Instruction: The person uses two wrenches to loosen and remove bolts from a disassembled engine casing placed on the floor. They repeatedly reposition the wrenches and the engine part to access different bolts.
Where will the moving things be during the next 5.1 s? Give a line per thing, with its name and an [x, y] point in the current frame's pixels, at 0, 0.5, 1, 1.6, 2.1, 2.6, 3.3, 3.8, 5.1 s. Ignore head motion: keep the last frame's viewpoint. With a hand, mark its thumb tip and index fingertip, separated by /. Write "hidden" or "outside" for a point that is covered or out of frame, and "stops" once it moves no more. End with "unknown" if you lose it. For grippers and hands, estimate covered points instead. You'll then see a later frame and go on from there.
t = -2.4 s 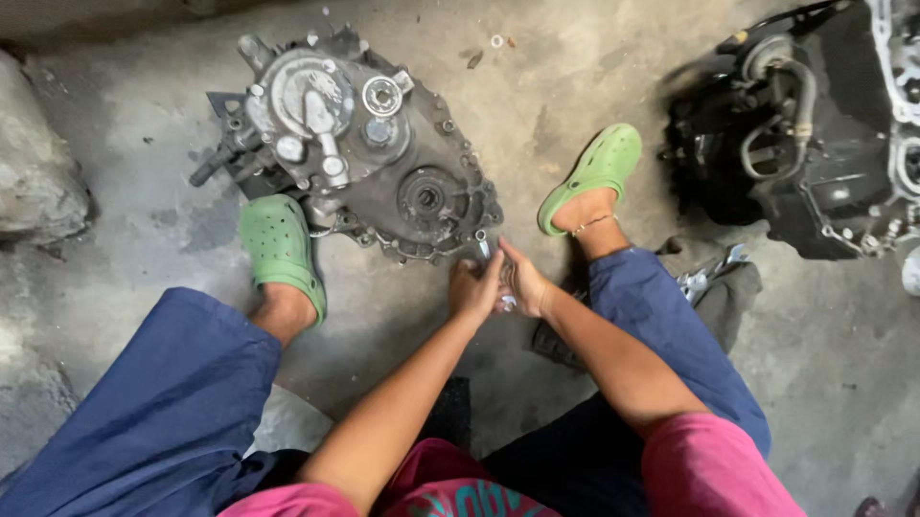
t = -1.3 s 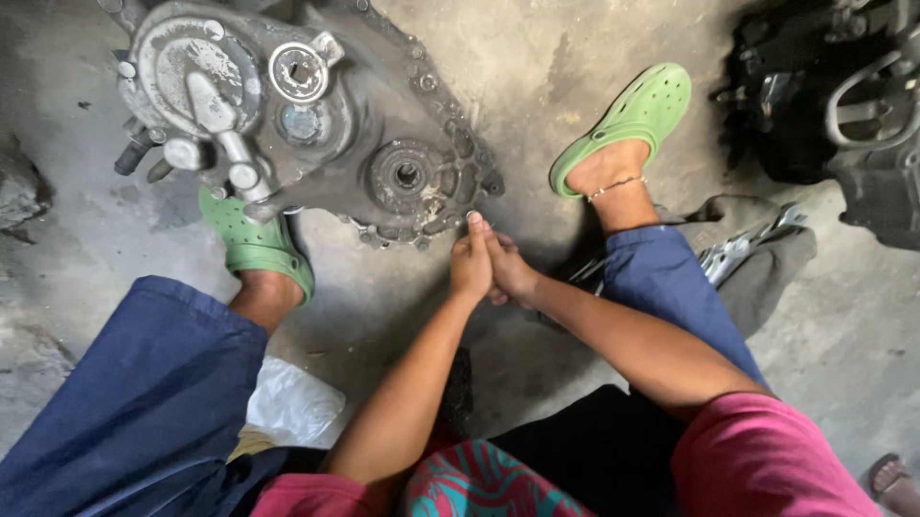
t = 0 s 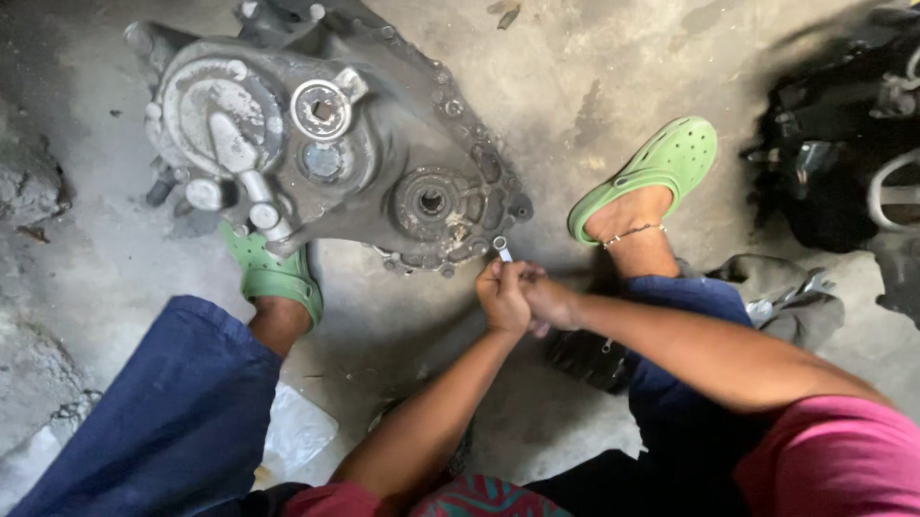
grey metal gearbox casing: [333, 144] [333, 144] [348, 157] [280, 209] [270, 219] [296, 180] [291, 196] [287, 179] [309, 175]
bright silver combination wrench: [510, 270] [512, 265] [538, 157] [487, 235] [471, 231] [475, 233] [480, 236] [489, 227] [514, 189]
left hand: [515, 256]/[531, 265] [532, 280]/[489, 265] [377, 171]/[169, 58] [351, 208]/[212, 29] [374, 165]/[268, 27] [377, 143]/[369, 127] [405, 136]/[392, 137] [392, 116]/[386, 108] [391, 110]/[388, 95]
right hand: [508, 283]/[514, 308] [509, 264]/[495, 279] [524, 129]/[515, 162] [481, 237]/[482, 243] [466, 230]/[476, 241] [467, 239]/[487, 254] [470, 240]/[490, 255] [488, 221]/[500, 238] [520, 194]/[527, 204]

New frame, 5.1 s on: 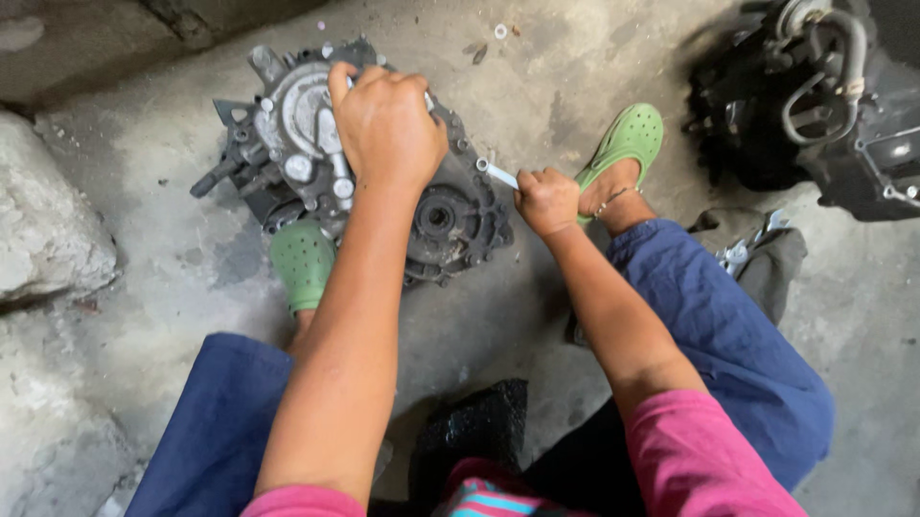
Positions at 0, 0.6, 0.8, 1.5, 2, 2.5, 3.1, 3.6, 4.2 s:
grey metal gearbox casing: [371, 165] [357, 185] [384, 180] [365, 168] [368, 144] [366, 116] [353, 120] [346, 127] [369, 138]
bright silver combination wrench: [510, 180] [501, 178] [500, 174] [543, 144] [506, 219] [509, 169] [511, 175] [497, 191] [498, 191]
left hand: [425, 108]/[423, 98] [418, 123]/[364, 71] [418, 118]/[287, 46] [401, 105]/[290, 16] [390, 120]/[302, 22] [340, 44]/[266, 4] [356, 48]/[231, 15] [324, 80]/[231, 48] [355, 73]/outside
right hand: [516, 182]/[524, 188] [500, 186]/[514, 189] [496, 180]/[510, 184] [524, 139]/[527, 145] [496, 194]/[486, 209] [494, 159]/[492, 177] [501, 161]/[493, 170] [489, 172]/[480, 186] [496, 189]/[503, 196]

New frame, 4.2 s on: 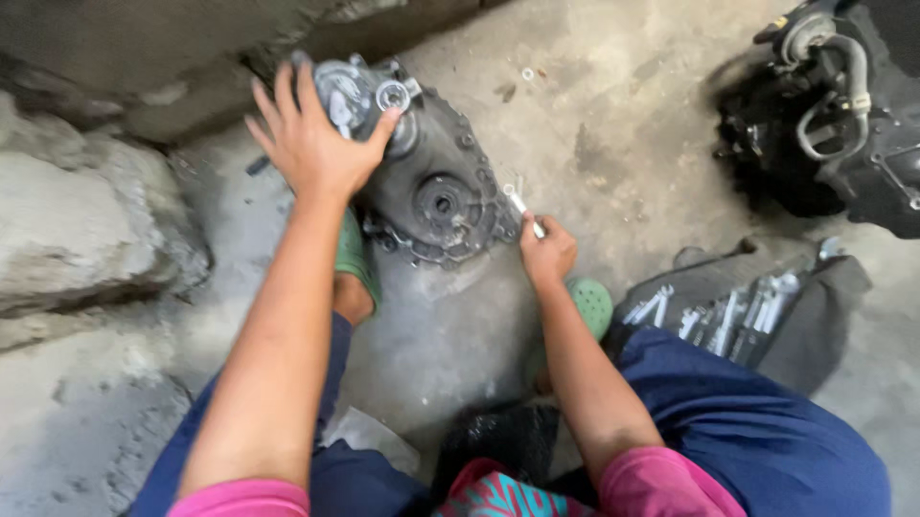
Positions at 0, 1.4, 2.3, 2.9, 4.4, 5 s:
grey metal gearbox casing: [405, 162] [404, 165] [406, 165] [408, 164] [394, 185] [398, 190]
bright silver combination wrench: [528, 215] [514, 170] [511, 177] [516, 175] [526, 188] [525, 193]
left hand: [396, 110]/[308, 55] [427, 131]/[386, 75] [435, 131]/[396, 73] [438, 104]/[425, 89] [438, 99]/[426, 97] [433, 95]/[423, 97]
right hand: [525, 213]/[533, 220] [512, 171]/[528, 172] [498, 172]/[521, 182] [510, 162]/[532, 178] [536, 174]/[544, 195] [532, 187]/[546, 204]

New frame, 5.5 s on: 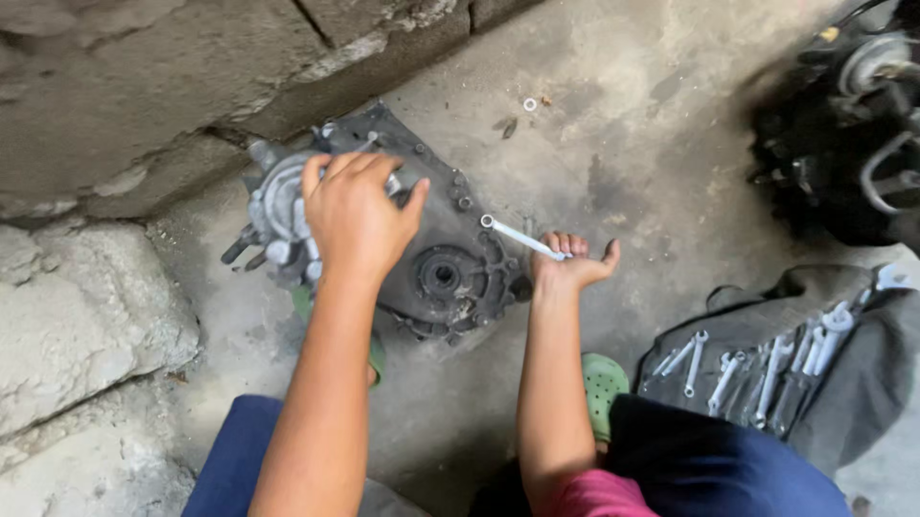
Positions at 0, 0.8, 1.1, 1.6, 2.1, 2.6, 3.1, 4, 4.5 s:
grey metal gearbox casing: [385, 227] [356, 230] [343, 208] stops
bright silver combination wrench: [525, 238] [514, 242] [527, 243] [502, 237] [500, 240] [507, 240] [510, 239] [523, 239] [522, 240]
darker steel combination wrench: hidden hidden [756, 385] [756, 385] [756, 385] [736, 376] [816, 402] [622, 312] [602, 294]
left hand: [419, 181]/[394, 174] [437, 199]/[424, 190] [543, 260]/[556, 228] [523, 236]/[505, 234] [526, 237]/[506, 233] [524, 239]/[506, 236] [517, 249]/[501, 236] [593, 316]/[579, 288] [562, 276]/[549, 286]
right hand: [620, 244]/[585, 256] [579, 225]/[573, 240] [560, 213]/[548, 222] [855, 336]/[842, 345] [779, 347]/[795, 354] [736, 338]/[755, 343] [846, 398]/[842, 401] [678, 269]/[657, 279] [602, 304]/[604, 302]

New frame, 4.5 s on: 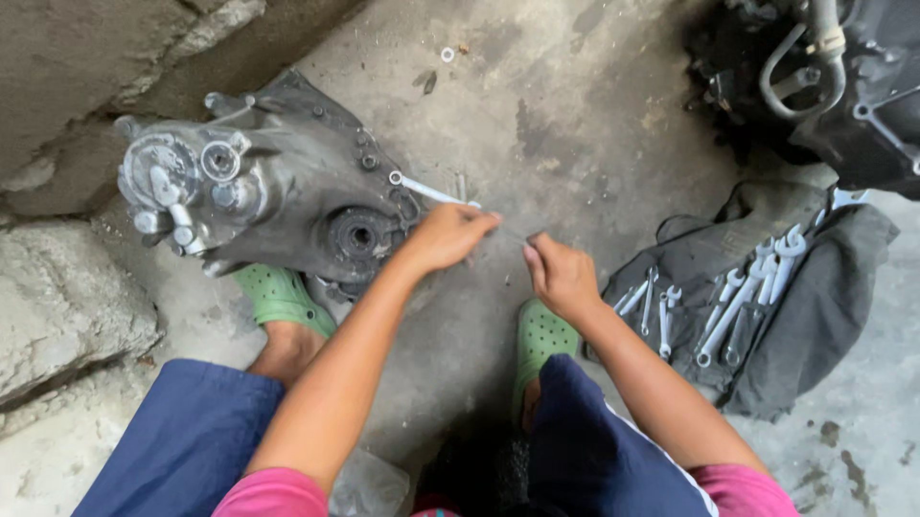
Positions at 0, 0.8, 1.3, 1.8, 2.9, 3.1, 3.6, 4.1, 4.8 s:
darker steel combination wrench: [523, 240] [522, 231] [517, 219] [530, 235] [498, 241] [519, 234] [521, 224] [515, 203] [516, 200]
left hand: [486, 227]/[479, 238] [460, 213]/[441, 193] stops
right hand: [522, 250]/[527, 247] [523, 232]/[529, 254] [516, 233]/[516, 232] [534, 235]/[532, 254] [500, 239]/[503, 268] [516, 241]/[527, 247] [520, 231]/[527, 232] [515, 211]/[525, 205] [511, 211]/[526, 205]

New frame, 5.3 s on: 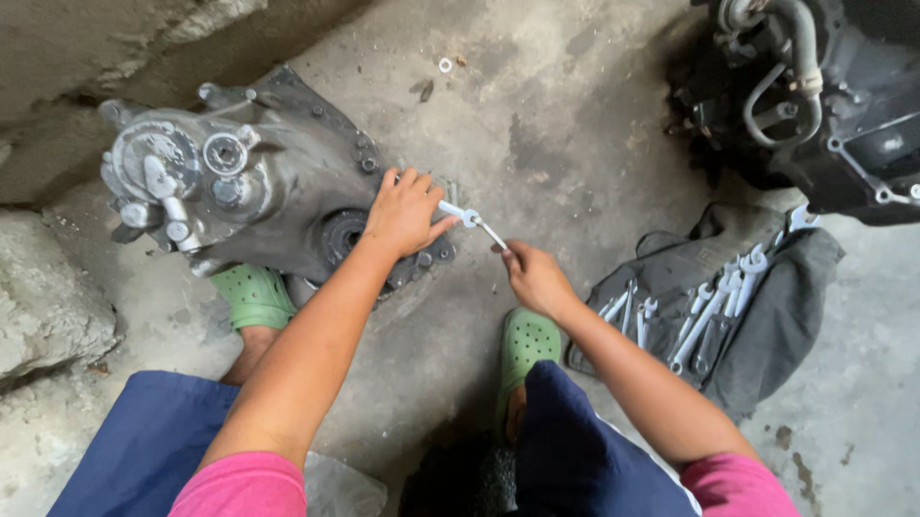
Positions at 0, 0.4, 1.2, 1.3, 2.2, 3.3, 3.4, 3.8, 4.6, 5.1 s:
bright silver combination wrench: [437, 203] [433, 207] [439, 197] [440, 198] [439, 199] [439, 197] [439, 197] [440, 201] [420, 192] [439, 190]
darker steel combination wrench: [505, 247] [499, 201] [525, 210] [523, 203] [494, 160] [498, 243] [496, 245] [510, 247] [477, 240] [515, 237]
left hand: [457, 222]/[437, 200] [453, 230]/[432, 205] [455, 213]/[441, 198] [455, 213]/[442, 197] [455, 213]/[438, 198] [455, 211]/[436, 194] [455, 210]/[437, 193] [454, 215]/[442, 197] [423, 198]/[412, 177] [423, 194]/[433, 179]
right hand: [506, 251]/[499, 251] [496, 211]/[509, 196] [528, 217]/[532, 211] [528, 210]/[530, 204] [499, 178]/[493, 166] [495, 252]/[502, 251] [494, 252]/[500, 251] [516, 258]/[508, 249] [476, 247]/[482, 253] [515, 245]/[514, 245]

